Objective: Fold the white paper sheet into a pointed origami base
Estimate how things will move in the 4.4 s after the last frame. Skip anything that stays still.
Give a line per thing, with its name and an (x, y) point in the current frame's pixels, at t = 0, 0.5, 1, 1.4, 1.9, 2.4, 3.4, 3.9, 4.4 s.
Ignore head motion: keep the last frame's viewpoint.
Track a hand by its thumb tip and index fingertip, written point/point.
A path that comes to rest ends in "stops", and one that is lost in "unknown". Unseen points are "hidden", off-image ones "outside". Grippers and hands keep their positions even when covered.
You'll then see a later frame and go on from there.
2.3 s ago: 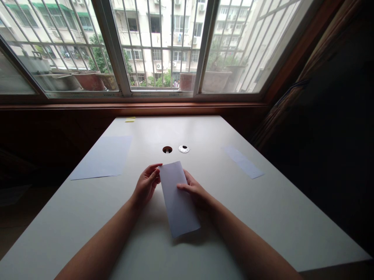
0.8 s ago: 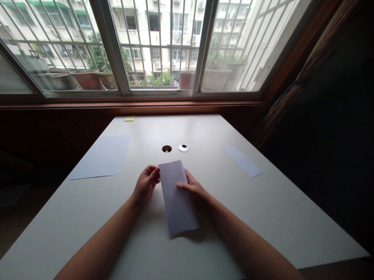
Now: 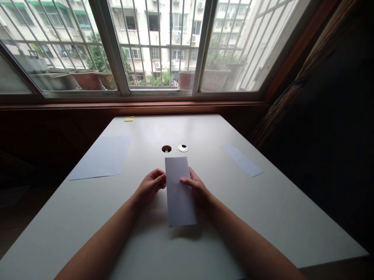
folded white paper sheet: (180, 191) (181, 191) (177, 186) (177, 185) (182, 180) (181, 181) (180, 182) (178, 182) (176, 185)
left hand: (165, 175)/(165, 179) (166, 175)/(165, 179) (164, 173)/(162, 176) (164, 172)/(163, 175) (169, 179)/(168, 184) (170, 182)/(169, 184) (170, 178)/(168, 182) (170, 178)/(167, 183) (168, 177)/(162, 160)
right hand: (183, 178)/(180, 168) (183, 178)/(181, 167) (179, 179)/(184, 162) (179, 179)/(185, 163) (184, 174)/(187, 163) (183, 176)/(184, 166) stops

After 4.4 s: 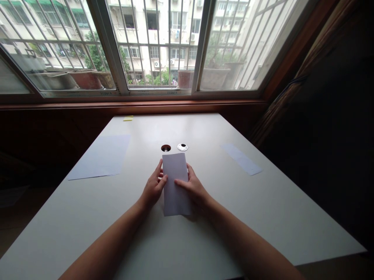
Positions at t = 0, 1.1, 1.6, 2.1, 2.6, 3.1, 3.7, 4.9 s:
folded white paper sheet: (176, 184) (175, 188) (176, 190) (177, 190) (178, 192) (178, 193) (178, 195) (179, 188)
left hand: (167, 176)/(161, 160) (165, 174)/(158, 158) (163, 173)/(159, 162) (163, 173)/(160, 163) (157, 168)/(158, 160) (157, 168)/(158, 163) (158, 168)/(159, 163) (165, 174)/(164, 177)
right hand: (177, 180)/(183, 163) (176, 184)/(178, 164) (177, 187)/(178, 164) (177, 187)/(178, 164) (179, 187)/(177, 166) (179, 188)/(176, 167) (179, 189)/(176, 169) (180, 183)/(179, 167)

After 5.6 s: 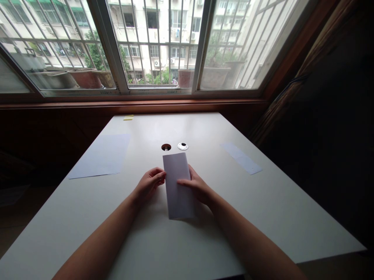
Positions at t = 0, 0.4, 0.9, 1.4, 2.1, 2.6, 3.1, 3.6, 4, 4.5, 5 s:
folded white paper sheet: (179, 186) (178, 185) (179, 183) (180, 182) (178, 181) (176, 178) (177, 176) (175, 176) stops
right hand: (179, 181)/(179, 166) (179, 180)/(180, 165) (180, 178)/(181, 164) (180, 177)/(182, 163) (181, 176)/(184, 160) (184, 176)/(187, 159) (184, 174)/(187, 159) (186, 173)/(189, 158) (186, 174)/(186, 160) (186, 174)/(187, 177) (185, 178)/(184, 183)

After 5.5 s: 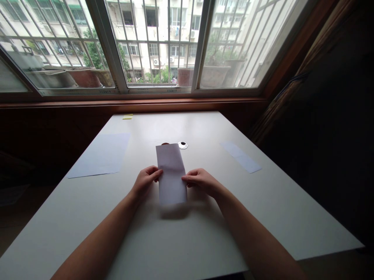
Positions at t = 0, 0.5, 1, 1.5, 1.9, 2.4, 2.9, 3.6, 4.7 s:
folded white paper sheet: (171, 175) (172, 177) (174, 180) (175, 180) (177, 185) (177, 190) (174, 203) (178, 203) (181, 204)
left hand: (162, 171)/(161, 175) (164, 174)/(162, 178) (166, 176)/(163, 181) (166, 176)/(163, 182) (169, 180)/(164, 185) (170, 183)/(165, 188) (164, 171)/(165, 172) (164, 172)/(164, 168) (161, 171)/(163, 168)
right hand: (183, 178)/(184, 183) (184, 176)/(184, 181) (184, 175)/(183, 180) (188, 172)/(187, 175) (187, 173)/(185, 175) (186, 171)/(183, 172) (180, 180)/(177, 180) (180, 179)/(178, 179) (182, 178)/(180, 179)

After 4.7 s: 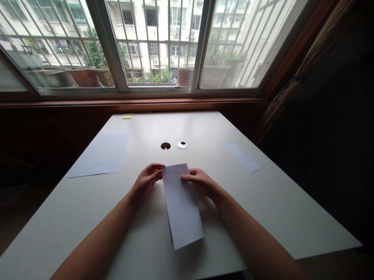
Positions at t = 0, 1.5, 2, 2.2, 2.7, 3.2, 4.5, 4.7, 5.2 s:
folded white paper sheet: (182, 204) (176, 193) (176, 196) (176, 195) (178, 190) (178, 183) (179, 174) stops
left hand: (162, 171)/(163, 167) (169, 178)/(171, 179) (171, 180)/(170, 183) (171, 179)/(170, 182) (169, 176)/(168, 181) (166, 173)/(168, 177) (168, 179)/(166, 181) stops
right hand: (183, 178)/(181, 179) (191, 164)/(190, 168) (191, 163)/(189, 167) (196, 159)/(192, 163) (188, 166)/(186, 169) (184, 171)/(182, 173) (184, 176)/(179, 175) stops

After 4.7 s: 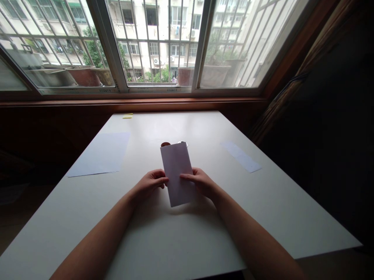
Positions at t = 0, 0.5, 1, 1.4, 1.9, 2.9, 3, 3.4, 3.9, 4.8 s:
folded white paper sheet: (178, 173) (178, 173) (180, 173) (180, 173) (180, 174) (180, 169) (179, 168) (178, 167) (178, 166) (171, 166)
left hand: (168, 179)/(168, 180) (169, 177)/(165, 180) (168, 179)/(168, 181) (169, 181)/(168, 182) (169, 181)/(168, 182) (170, 179)/(169, 183) (170, 178)/(168, 182) (169, 177)/(166, 180) (168, 176)/(165, 180) (164, 171)/(163, 176)
right hand: (183, 176)/(179, 175) (183, 175)/(179, 174) (184, 173)/(180, 172) (183, 175)/(179, 174) (183, 176)/(178, 175) (184, 171)/(180, 170) (186, 170)/(182, 169) (189, 165)/(188, 167) (191, 164)/(188, 166) (184, 171)/(183, 174)

